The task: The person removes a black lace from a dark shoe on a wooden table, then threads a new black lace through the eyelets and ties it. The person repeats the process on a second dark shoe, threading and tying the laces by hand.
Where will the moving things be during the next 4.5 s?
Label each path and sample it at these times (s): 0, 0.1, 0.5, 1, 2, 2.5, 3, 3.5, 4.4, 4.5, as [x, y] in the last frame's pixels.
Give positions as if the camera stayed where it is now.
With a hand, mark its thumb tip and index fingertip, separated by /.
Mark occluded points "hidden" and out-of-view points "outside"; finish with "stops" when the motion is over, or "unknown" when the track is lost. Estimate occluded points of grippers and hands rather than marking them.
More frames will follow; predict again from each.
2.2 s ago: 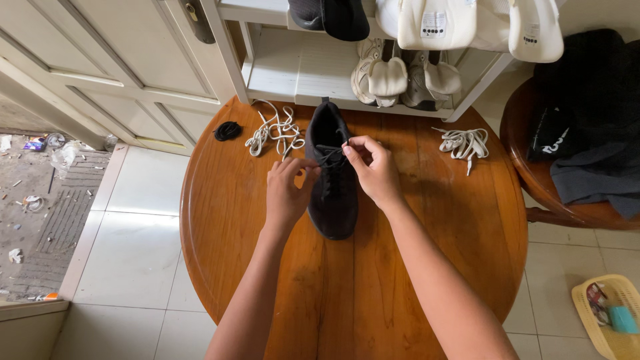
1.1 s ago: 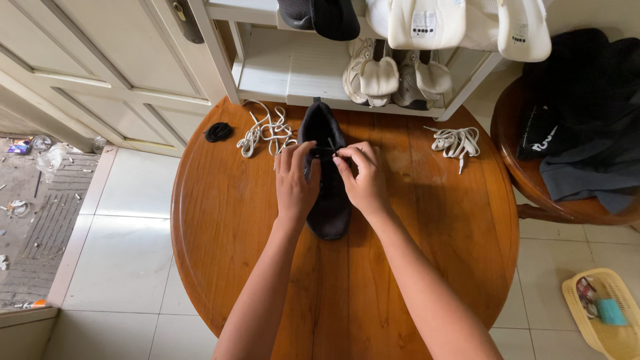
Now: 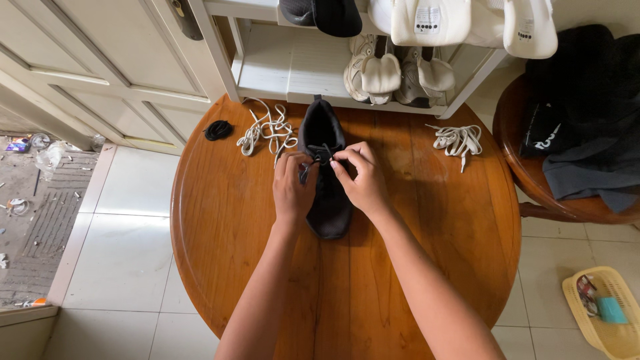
black shoelace: [323, 156] [322, 156] [324, 154] [323, 158] [322, 161] [324, 161] [326, 167] [338, 169] [361, 168] [361, 169]
dark sneaker: [325, 170] [325, 170] [325, 170] [325, 170] [325, 170] [325, 170] [325, 170] [337, 170] [358, 173] [358, 174]
left hand: [316, 163]/[308, 161] [314, 164]/[308, 157] [314, 161]/[313, 154] [309, 161]/[302, 154] [273, 159]/[272, 163] [276, 158]/[274, 161] [298, 161]/[296, 157] [326, 172]/[322, 163] [335, 169]/[334, 172] [334, 171]/[332, 173]
right hand: [332, 163]/[337, 157] [333, 162]/[337, 156] [334, 161]/[337, 156] [335, 156]/[338, 154] [348, 157]/[347, 155] [357, 154]/[354, 156] [353, 164]/[356, 156] [351, 170]/[354, 166] [388, 163]/[389, 162] [387, 164]/[389, 161]

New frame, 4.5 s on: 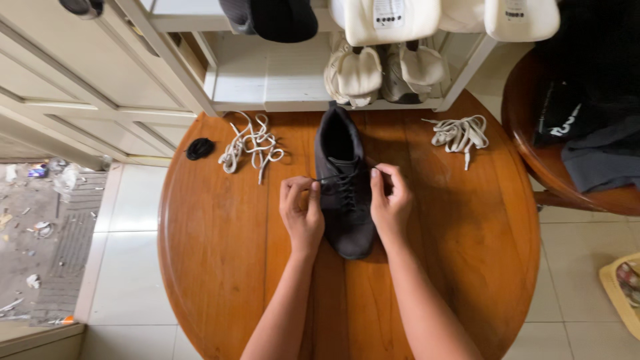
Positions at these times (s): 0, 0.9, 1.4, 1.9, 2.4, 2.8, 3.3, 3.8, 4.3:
left hand: [315, 183]/[313, 186] [315, 184]/[313, 190] [311, 185]/[315, 190] [315, 183]/[315, 183] [333, 179]/[324, 168] [322, 173]/[318, 173] [321, 180]/[317, 178] [317, 187]/[324, 180] [323, 176]/[320, 164]
right hand: [375, 171]/[377, 168] [379, 176]/[380, 173] [380, 179]/[382, 176] [370, 182]/[371, 176] [358, 181]/[365, 173] [363, 175]/[369, 173] [365, 178]/[370, 172] [376, 180]/[373, 179] [371, 168]/[371, 156]

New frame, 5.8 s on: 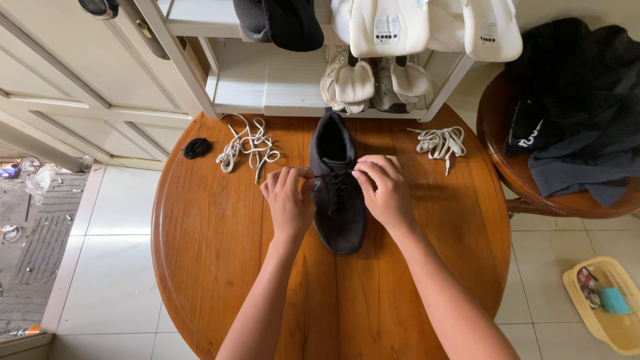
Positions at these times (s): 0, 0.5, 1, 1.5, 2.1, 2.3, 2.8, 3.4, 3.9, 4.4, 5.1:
left hand: [310, 178]/[310, 175] [301, 176]/[303, 176] [301, 175]/[303, 175] [297, 178]/[307, 173] [302, 194]/[318, 186] [303, 183]/[318, 175] [328, 165]/[323, 156] [330, 161]/[328, 161] [328, 164]/[324, 158] [328, 168]/[322, 159] [337, 167]/[329, 151]
right hand: [354, 171]/[358, 169] [364, 172]/[367, 171] [370, 171]/[373, 172] [370, 174]/[374, 174] [380, 180]/[366, 183] [375, 175]/[369, 174] [353, 161]/[357, 150] [356, 157]/[356, 155] [356, 161]/[363, 153] [346, 165]/[345, 158] [345, 168]/[346, 160]

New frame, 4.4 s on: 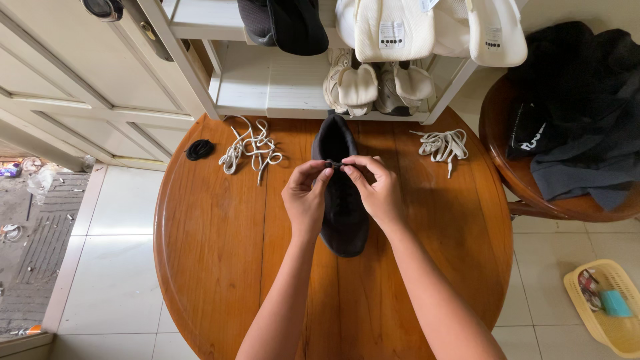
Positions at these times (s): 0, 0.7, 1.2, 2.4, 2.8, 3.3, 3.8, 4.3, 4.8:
left hand: [330, 171]/[323, 162] [338, 170]/[330, 154] [342, 170]/[335, 162] [344, 178]/[339, 170] [344, 173]/[337, 166] [344, 174]/[342, 157] [338, 174]/[335, 168] [342, 177]/[334, 169] [337, 183]/[335, 180]
right hand: [347, 167]/[346, 161] [346, 170]/[347, 163] [348, 167]/[348, 163] [352, 169]/[352, 166] [352, 168]/[352, 166] [352, 173]/[352, 169] stops

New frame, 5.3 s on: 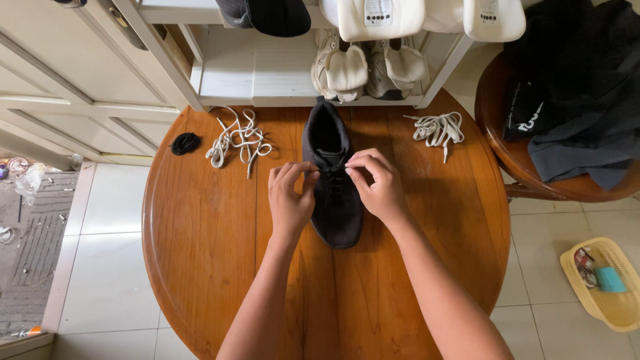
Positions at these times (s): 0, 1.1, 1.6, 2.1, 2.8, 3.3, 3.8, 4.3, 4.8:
left hand: [315, 172]/[313, 170] [325, 172]/[313, 163] [317, 172]/[314, 172] [313, 173]/[310, 175] [310, 173]/[307, 176] [325, 173]/[320, 160] [324, 172]/[327, 162] [325, 171]/[328, 165] [320, 168]/[328, 155]

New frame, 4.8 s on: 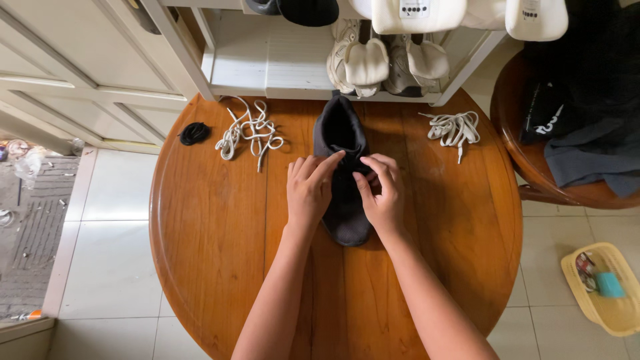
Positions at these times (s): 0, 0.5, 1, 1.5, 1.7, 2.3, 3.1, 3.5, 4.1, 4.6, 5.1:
left hand: [332, 164]/[341, 151] [344, 167]/[347, 152] [338, 161]/[336, 156] [329, 163]/[329, 156] [325, 163]/[324, 158] [334, 169]/[329, 154] [324, 166]/[325, 165] [327, 168]/[325, 165] [320, 166]/[319, 167] [320, 164]/[319, 164] [316, 168]/[323, 165]
right hand: [355, 173]/[363, 158] [354, 171]/[362, 159] [347, 169]/[356, 153] [347, 167]/[351, 157] [346, 167]/[351, 158] [358, 169]/[370, 164] [363, 161]/[370, 160] stops

